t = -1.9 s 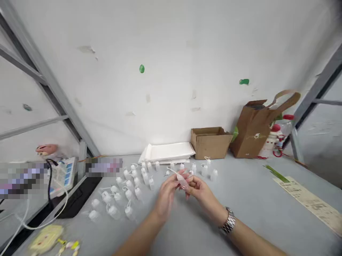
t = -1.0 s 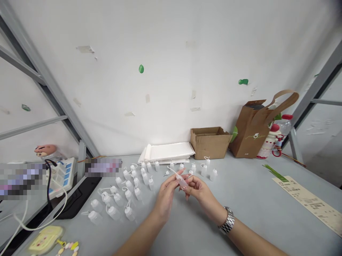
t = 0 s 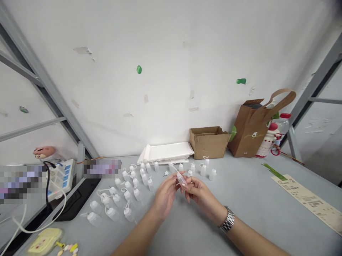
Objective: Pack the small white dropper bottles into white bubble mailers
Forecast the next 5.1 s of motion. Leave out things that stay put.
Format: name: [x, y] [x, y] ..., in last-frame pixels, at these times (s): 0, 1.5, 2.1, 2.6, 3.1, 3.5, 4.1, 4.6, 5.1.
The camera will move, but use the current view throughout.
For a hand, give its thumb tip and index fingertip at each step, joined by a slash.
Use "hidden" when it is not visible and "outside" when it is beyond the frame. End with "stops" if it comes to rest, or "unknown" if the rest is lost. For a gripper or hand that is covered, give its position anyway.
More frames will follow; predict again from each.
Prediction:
left hand: [177, 177]/[184, 172] [179, 182]/[183, 171] [180, 179]/[182, 173] [178, 177]/[184, 179] [176, 175]/[182, 178] [179, 176]/[186, 177] [175, 172]/[184, 177] [178, 175]/[184, 174] [176, 177]/[183, 174]
right hand: [184, 184]/[187, 188] [184, 184]/[180, 185] [184, 184]/[182, 187] [188, 183]/[185, 193] [182, 184]/[182, 192] [183, 184]/[184, 194] [186, 181]/[179, 191] stops

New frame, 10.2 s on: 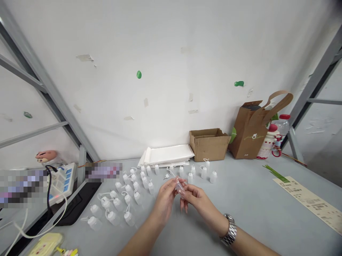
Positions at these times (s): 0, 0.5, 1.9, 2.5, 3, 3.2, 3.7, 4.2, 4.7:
left hand: [178, 178]/[185, 182] [176, 177]/[184, 180] [177, 178]/[185, 176] [176, 177]/[184, 175] [178, 178]/[186, 176] [172, 175]/[182, 172] [165, 171]/[166, 171] [174, 176]/[178, 180] [170, 174]/[175, 176]

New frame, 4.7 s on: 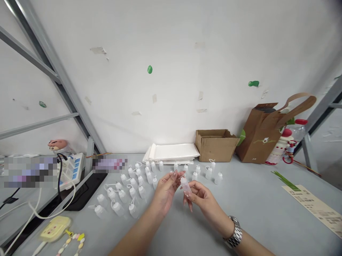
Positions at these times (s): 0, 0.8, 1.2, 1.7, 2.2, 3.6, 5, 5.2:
small translucent dropper bottle with tether: [186, 187] [193, 174] [192, 176] [190, 176] [190, 177] [189, 181] [198, 174] [199, 174]
white dropper nozzle cap: [172, 173] [172, 173] [172, 173] [173, 175] hidden [183, 215] hidden [182, 197]
left hand: [176, 172]/[180, 174] [179, 185]/[175, 174] [174, 185]/[174, 176] [175, 185]/[175, 178] [174, 185]/[177, 185] [182, 179]/[180, 175] [183, 223]/[194, 219] [185, 199]/[190, 196]
right hand: [186, 192]/[185, 191] [194, 179]/[191, 183] [194, 179]/[191, 184] [192, 180]/[190, 186] [191, 180]/[189, 187] [189, 183]/[188, 188] [199, 177]/[195, 179] [199, 177]/[195, 179]

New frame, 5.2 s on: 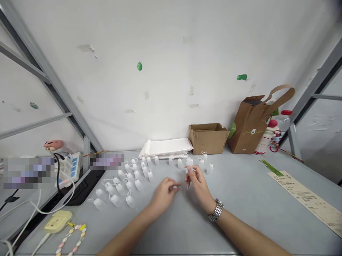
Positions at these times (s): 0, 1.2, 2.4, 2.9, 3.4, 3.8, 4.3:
small translucent dropper bottle with tether: [190, 165] [197, 160] [178, 179] [176, 177] stops
white dropper nozzle cap: [175, 187] [173, 178] [172, 172] stops
left hand: [179, 188]/[183, 186] [175, 178]/[178, 176] [173, 171]/[175, 171] stops
right hand: [190, 168]/[187, 170] [196, 161]/[193, 165] [178, 185]/[178, 183] [178, 174]/[175, 183] [181, 170]/[178, 189] [177, 176]/[176, 186] [177, 176]/[178, 184]

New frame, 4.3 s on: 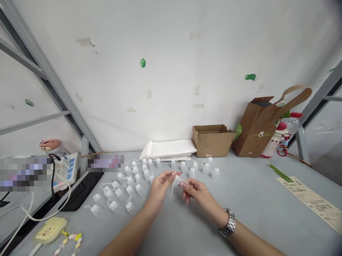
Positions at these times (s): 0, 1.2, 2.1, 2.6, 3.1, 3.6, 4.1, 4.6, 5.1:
small translucent dropper bottle with tether: [181, 181] [184, 180] [180, 183] [180, 183] [183, 187] [180, 184] [180, 182] [178, 188] [177, 188]
white dropper nozzle cap: [176, 176] [179, 172] [175, 175] [175, 177] [178, 181] [175, 177] [174, 177] [170, 183] [170, 183]
left hand: [175, 174]/[177, 175] [177, 180]/[176, 175] [178, 178]/[171, 169] [178, 177]/[180, 175] [184, 185]/[183, 178] [174, 173]/[179, 170] [162, 167]/[168, 163] [166, 170]/[172, 164] [167, 172]/[170, 163]
right hand: [182, 182]/[183, 190] [182, 183]/[183, 185] [180, 190]/[178, 183] [180, 190]/[185, 190] [181, 189]/[186, 192] [180, 186]/[175, 191] [182, 186]/[182, 194] [179, 193]/[182, 202] [179, 193]/[181, 201]

